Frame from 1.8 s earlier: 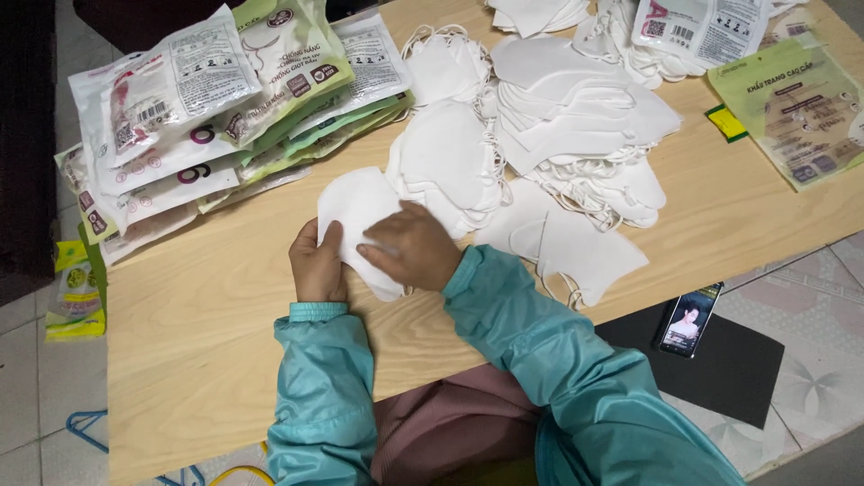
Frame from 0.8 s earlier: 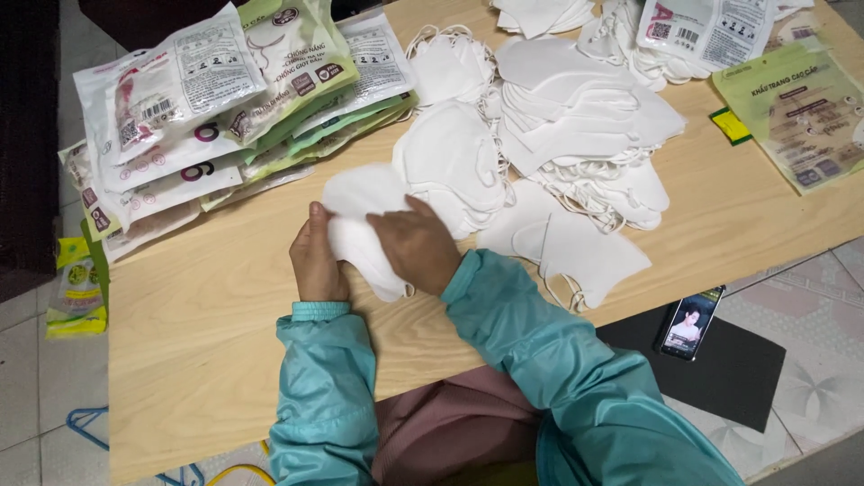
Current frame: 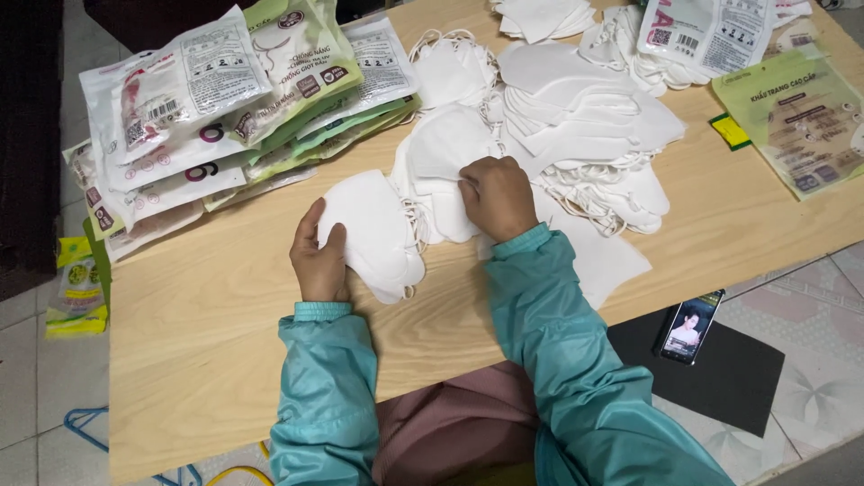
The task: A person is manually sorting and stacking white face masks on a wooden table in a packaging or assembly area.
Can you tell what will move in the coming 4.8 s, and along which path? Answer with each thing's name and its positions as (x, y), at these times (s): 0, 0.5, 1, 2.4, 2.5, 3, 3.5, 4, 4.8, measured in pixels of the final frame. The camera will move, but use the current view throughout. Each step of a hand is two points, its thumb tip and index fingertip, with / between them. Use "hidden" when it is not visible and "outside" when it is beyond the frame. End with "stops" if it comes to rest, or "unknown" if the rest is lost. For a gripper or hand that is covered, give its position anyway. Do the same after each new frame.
stack of white face masks: (373, 236) (374, 234) (373, 234) (378, 252) (371, 250) (365, 231) (361, 238) (372, 239) (355, 227)
white face mask: (450, 143) (448, 148) (448, 150) (374, 209) (374, 198) (358, 218) (358, 225) hidden hidden
white face mask: hidden hidden hidden hidden hidden (430, 161) (432, 157) (418, 164) (353, 213)
left hand: (338, 227)/(317, 202) (340, 226)/(332, 207) (341, 226)/(335, 208) (327, 210)/(339, 206) (327, 210)/(343, 206) (324, 227)/(323, 220) (321, 231)/(314, 204) (335, 230)/(339, 214) (304, 229)/(303, 223)
right hand: (466, 185)/(462, 175) (461, 191)/(460, 177) (460, 193)/(457, 182) (402, 202)/(398, 198) (379, 227)/(374, 223) (422, 204)/(434, 166) (433, 190)/(428, 170) (429, 189)/(419, 170) (418, 217)/(415, 174)

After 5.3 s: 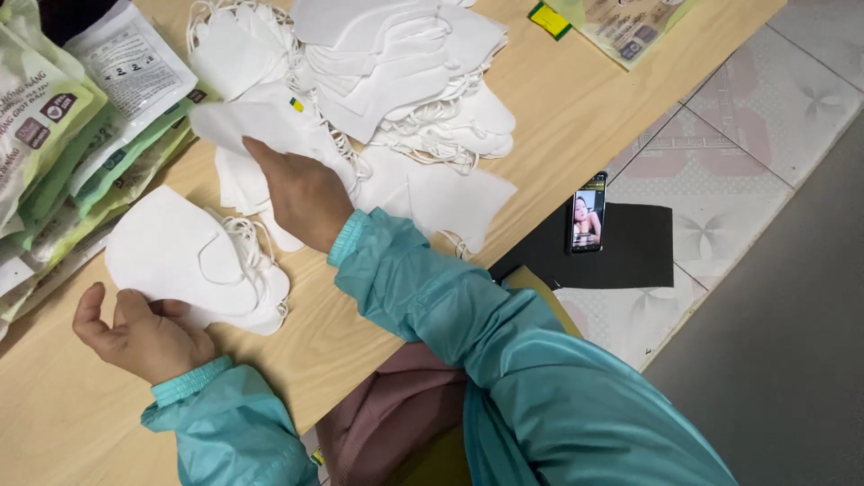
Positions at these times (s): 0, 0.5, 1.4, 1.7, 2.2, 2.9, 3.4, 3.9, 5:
stack of white face masks: (196, 263) (208, 271) (219, 261) (216, 262) (222, 266) (215, 266) (219, 269) (221, 287) (217, 287)
white face mask: (251, 132) (194, 233) (211, 248) hidden hidden hidden hidden hidden hidden
white face mask: hidden hidden (262, 148) (260, 147) (244, 159) (203, 254) hidden hidden hidden
white face mask with yellow-green sticker: (281, 127) (281, 127) (281, 127) (281, 127) (281, 127) (281, 127) (277, 135) (207, 235) (197, 259)
white face mask: hidden hidden hidden hidden hidden hidden hidden (262, 162) (227, 192)
left hand: (134, 302)/(102, 294) (148, 264)/(170, 291) (183, 279)/(164, 261) (186, 276)/(167, 260) (175, 276)/(163, 263) (151, 282)/(154, 275) (180, 274)/(131, 272) (182, 259)/(182, 256) (148, 270)/(153, 255)
right hand: (276, 177)/(248, 141) (213, 273)/(180, 249) (272, 202)/(271, 173) (276, 197)/(276, 190) (249, 190)/(247, 184) (273, 200)/(255, 182) (291, 176)/(287, 171) (220, 279)/(208, 271) (253, 181)/(269, 110)

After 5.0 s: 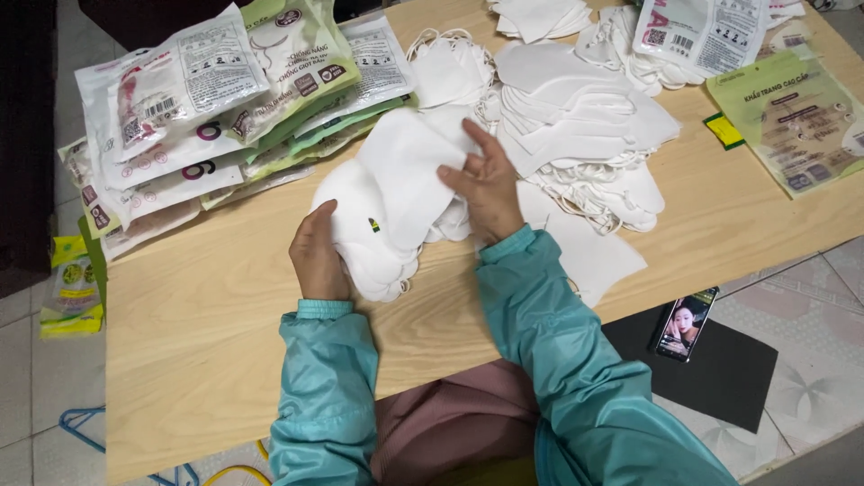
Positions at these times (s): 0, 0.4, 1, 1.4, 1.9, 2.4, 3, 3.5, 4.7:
white face mask: (409, 173) (372, 219) (362, 219) hidden hidden hidden hidden hidden hidden
white face mask: hidden (445, 144) (437, 162) (423, 149) (366, 215) (362, 218) hidden hidden hidden
white face mask: hidden hidden hidden hidden (444, 145) (441, 153) (435, 138) (368, 200) (363, 218)
white face mask: hidden hidden hidden hidden hidden hidden hidden (445, 155) (402, 165)
left hand: (330, 209)/(336, 199) (336, 216)/(336, 209) (327, 223)/(329, 207) (324, 221)/(324, 207) (332, 212)/(337, 212) (329, 215)/(333, 217) (328, 217)/(322, 219) (334, 209)/(305, 200) (334, 211)/(340, 207)
right hand: (437, 171)/(468, 122) (413, 191)/(428, 146) (468, 177)/(477, 161) (467, 152)/(469, 147) (420, 185)/(423, 174) (454, 192)/(452, 181) (441, 181)/(435, 167) (380, 249)/(371, 245) (424, 191)/(413, 177)

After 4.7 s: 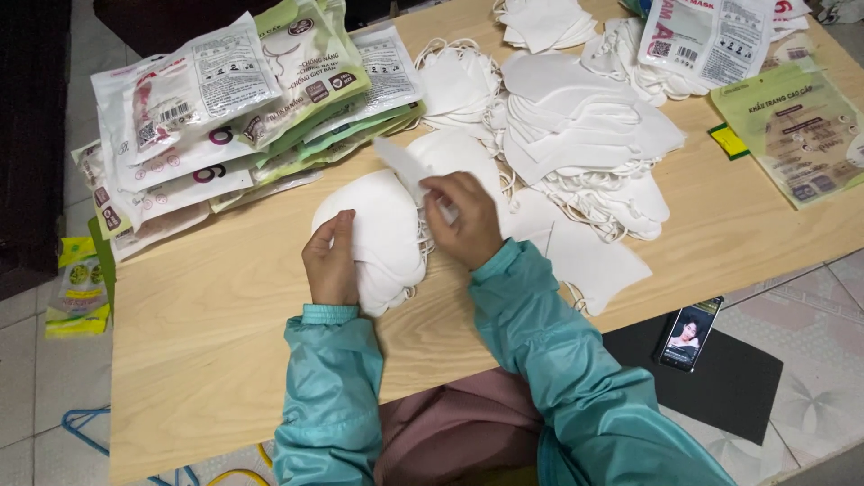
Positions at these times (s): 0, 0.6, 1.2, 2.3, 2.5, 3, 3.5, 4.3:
white face mask: (410, 171) (371, 215) (371, 221) hidden hidden hidden hidden hidden
white face mask: hidden (450, 161) (446, 144) (371, 224) (373, 223) hidden hidden hidden
white face mask: hidden hidden hidden (446, 169) (448, 164) (387, 201) (374, 218) hidden
white face mask: hidden hidden hidden hidden hidden (451, 168) (441, 170) (369, 198)
left hand: (342, 216)/(347, 212) (342, 215)/(347, 217) (351, 228)/(318, 202) (346, 228)/(337, 230) (346, 230)/(313, 208) (358, 215)/(355, 213) (337, 226)/(337, 228) (356, 215)/(355, 215)
right hand: (431, 198)/(420, 184) (416, 202)/(413, 192) (466, 173)/(465, 155) (460, 209)/(457, 192) (463, 193)/(460, 171) (396, 232)/(386, 213) (459, 211)/(458, 192) (385, 232)/(371, 226)

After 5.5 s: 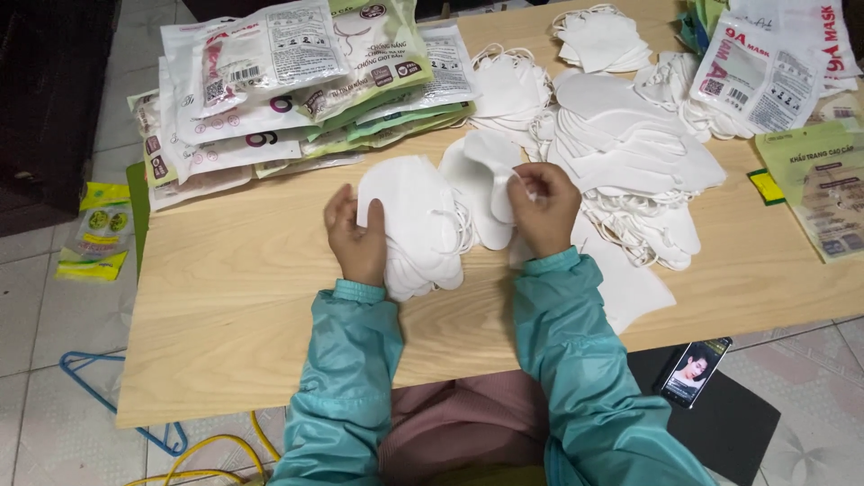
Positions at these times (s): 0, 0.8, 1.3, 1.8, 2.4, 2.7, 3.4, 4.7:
stack of white face masks: (412, 227) (415, 225) (418, 224) (442, 233) (421, 243) (422, 243) (418, 237) (421, 230)
white face mask: (494, 165) (421, 210) (425, 207) hidden hidden hidden hidden hidden
white face mask: hidden (499, 164) (493, 161) (481, 169) (480, 179) (458, 185) (426, 212) (421, 216)
left hand: (374, 203)/(369, 208) (393, 212)/(370, 179) (396, 211)/(394, 192) (413, 187)/(424, 195) (400, 209)/(399, 197) (391, 196)/(407, 200) (371, 196)/(397, 197) (398, 208)/(326, 169)
right hand: (513, 181)/(515, 171) (486, 191)/(483, 178) (505, 184)/(522, 150) (508, 165)/(506, 158) (514, 179)/(508, 164) (493, 183)/(484, 167) (460, 198)/(459, 195) (505, 190)/(524, 170)

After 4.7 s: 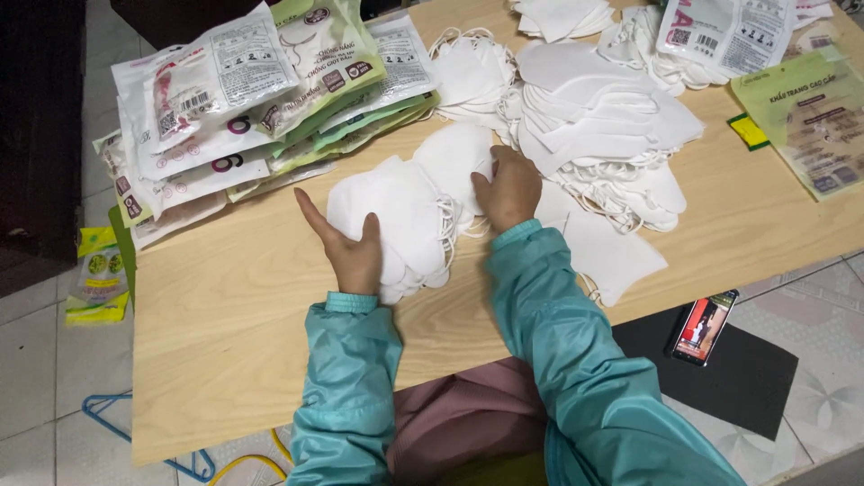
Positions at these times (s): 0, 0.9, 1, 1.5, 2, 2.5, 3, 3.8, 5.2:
white face mask: (454, 162) (394, 212) hidden hidden hidden hidden hidden hidden hidden
white face mask: hidden (454, 158) (454, 158) (455, 152) (419, 164) (394, 206) (392, 212) hidden hidden
white face mask: hidden hidden hidden hidden hidden (454, 155) (449, 164) (397, 187) (385, 212)
white face mask: hidden hidden hidden hidden hidden hidden hidden (463, 156) (477, 121)
left hand: (367, 211)/(287, 184) (368, 207)/(366, 204) (377, 210)/(370, 205) (377, 215)/(320, 182) (351, 203)/(371, 201) (367, 201)/(367, 196) (365, 208)/(362, 202) (342, 201)/(353, 195) (358, 208)/(353, 204)
right hand: (477, 176)/(493, 153) (448, 167)/(457, 166) (476, 164)/(495, 146) (484, 159)/(490, 139) (459, 166)/(459, 143) (425, 199)/(426, 174) (465, 185)/(481, 157) (436, 178)/(439, 163) (493, 143)/(501, 130)

